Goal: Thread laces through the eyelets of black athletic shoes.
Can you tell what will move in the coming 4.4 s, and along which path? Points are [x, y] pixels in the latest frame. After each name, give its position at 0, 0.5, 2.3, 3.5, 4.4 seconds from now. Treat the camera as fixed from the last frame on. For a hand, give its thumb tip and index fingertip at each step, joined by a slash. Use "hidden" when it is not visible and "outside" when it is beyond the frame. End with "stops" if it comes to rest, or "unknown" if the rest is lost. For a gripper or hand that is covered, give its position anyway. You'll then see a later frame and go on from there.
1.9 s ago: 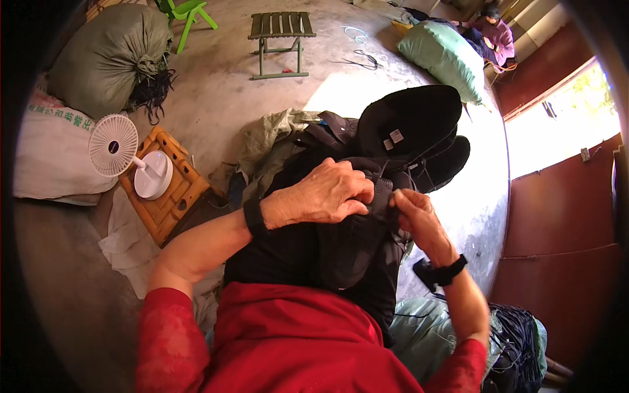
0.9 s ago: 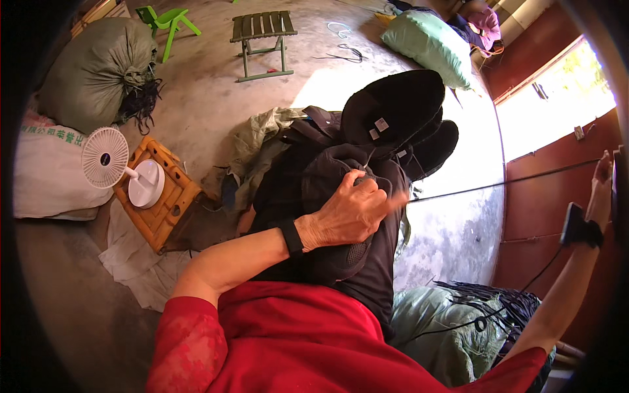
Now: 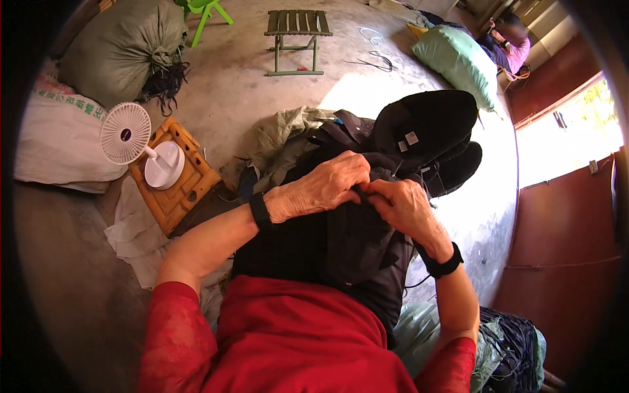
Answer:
black shoelace: [370, 196] [372, 202] [463, 208] [379, 212] [379, 208]
left hand: [356, 200]/[361, 186] [354, 205]/[365, 191] [351, 150]/[360, 154] [351, 174]/[353, 173] [358, 187]/[357, 183]
right hand: [374, 197]/[369, 188] [377, 207]/[374, 199] [606, 222]/[604, 205] [406, 210]/[404, 215] [402, 210]/[405, 208]

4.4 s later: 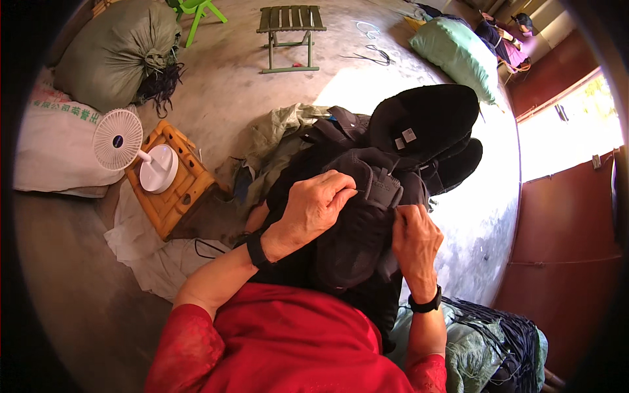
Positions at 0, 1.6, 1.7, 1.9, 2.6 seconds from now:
black shoe upper: [360, 224] [364, 234] [365, 233] [358, 225] [350, 211]
black shoelace: [374, 211] [399, 197] [400, 201] [404, 199] [432, 163]
left hand: [350, 190]/[349, 186] [362, 205]/[373, 202] [362, 206]/[374, 201] [381, 218]/[387, 210] [401, 218]/[413, 209]
right hand: [398, 213]/[402, 210] [417, 194]/[411, 197] [426, 188]/[417, 193] [407, 206]/[404, 205] [507, 127]/[494, 132]

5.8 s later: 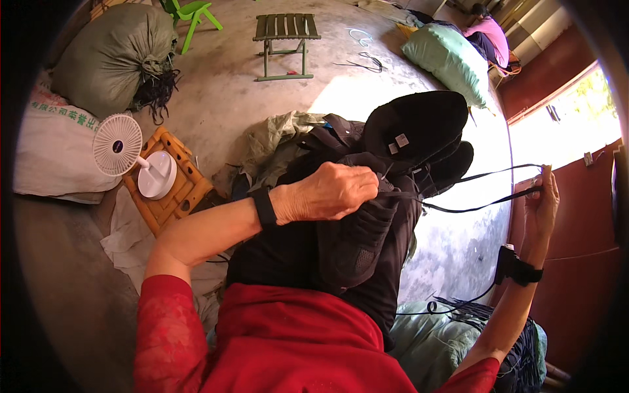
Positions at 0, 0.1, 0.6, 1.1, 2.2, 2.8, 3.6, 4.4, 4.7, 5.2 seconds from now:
black shoelace: [467, 207] [467, 202] [477, 184] [511, 203] [373, 216] [371, 214] [372, 211] [373, 211] [374, 210] [400, 194]
left hand: [359, 199]/[363, 196] [359, 198]/[362, 196] [336, 206]/[358, 196] [410, 182]/[411, 183] [351, 180]/[351, 177] [352, 190]/[354, 184] [353, 187]/[350, 181] [366, 190]/[366, 184] [355, 201]/[351, 190] [380, 208]/[391, 193]
right hand: [548, 170]/[543, 169] [544, 166]/[538, 167] [588, 181]/[583, 181] [616, 180]/[610, 172] [399, 211]/[397, 213] [405, 206]/[403, 207] [397, 208]/[397, 207] [394, 206]/[399, 196] [398, 218]/[397, 207] [413, 185]/[403, 191]

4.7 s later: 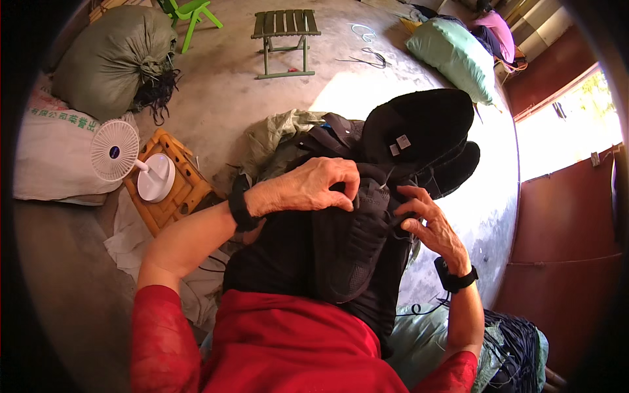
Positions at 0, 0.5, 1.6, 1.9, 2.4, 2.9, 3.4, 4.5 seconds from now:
black shoe upper: [354, 234] [351, 241] [350, 234] [348, 230] [353, 221] [343, 238] [351, 238] [344, 224]
black shoelace: [374, 216] [401, 198] [469, 205] [436, 217] [394, 222] [369, 199] [428, 191] hidden
left hand: [351, 208]/[347, 196] [379, 215]/[391, 199] [392, 229]/[412, 216] [399, 229]/[411, 200] [382, 275]/[398, 268] [350, 202]/[361, 183] [350, 215]/[360, 188] [364, 165]/[365, 147]
right hand: [398, 224]/[398, 213] [415, 190]/[405, 195] [525, 195]/[521, 191] [481, 196]/[475, 189] [453, 197]/[455, 183] [375, 203]/[365, 194] [454, 196]/[459, 185] [464, 111]/[467, 115]

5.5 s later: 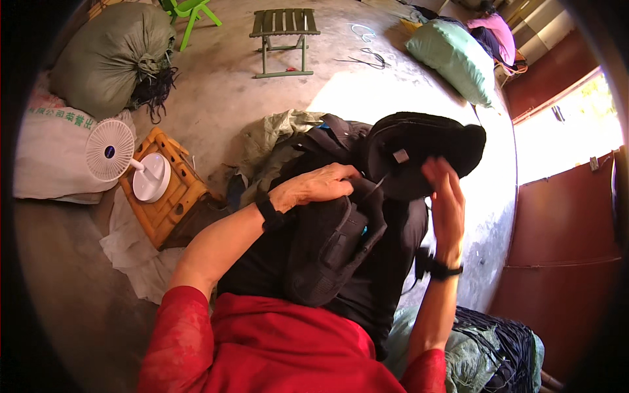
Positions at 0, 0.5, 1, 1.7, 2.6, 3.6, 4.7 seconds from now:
black shoe upper: [332, 244] [370, 255] [418, 252] [428, 224] [349, 223] hidden hidden
bundle of black shoe uppers: [418, 155] [420, 178] [397, 170] [400, 157] [388, 157] [378, 158] [379, 175]
left hand: [347, 190]/[357, 183] [367, 170]/[366, 162] [343, 235]/[338, 194] [355, 191]/[361, 202] [325, 173]/[334, 170] [327, 157]/[320, 152] [320, 143]/[326, 137]
right hand: [442, 176]/[436, 162] [395, 214]/[390, 204] [397, 230]/[392, 220] [411, 211]/[408, 198] [399, 186]/[394, 177] [380, 152]/[398, 110] [369, 206]/[369, 189]

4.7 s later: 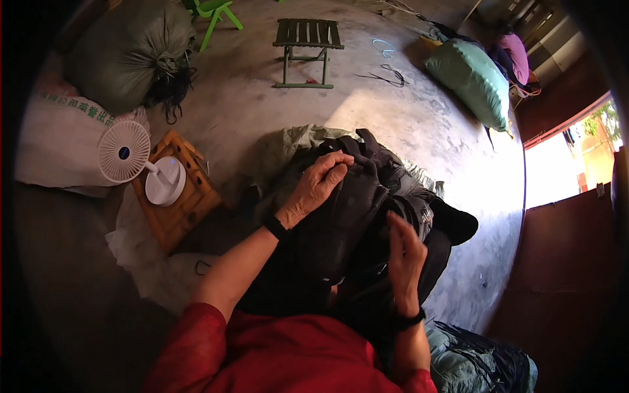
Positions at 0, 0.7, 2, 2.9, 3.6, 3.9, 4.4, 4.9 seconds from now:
bundle of black shoe uppers: [398, 201] [401, 202] [397, 216] stops
black shoe upper: [339, 221] [341, 216] [322, 211] [336, 211] stops
black shoelace: hidden hidden [367, 322] [392, 281] [79, 250] [89, 285] [353, 307] [431, 273]
left hand: [346, 167]/[351, 160] [354, 172]/[346, 169] [321, 210]/[333, 182] [278, 254]/[336, 213] unknown
right hand: [387, 233]/[389, 216] [380, 186]/[383, 178] [355, 325]/[356, 324] [488, 319]/[483, 306] [324, 332]/[312, 312] [334, 323]/[330, 309] [442, 239]/[419, 226] [501, 253]/[498, 247]

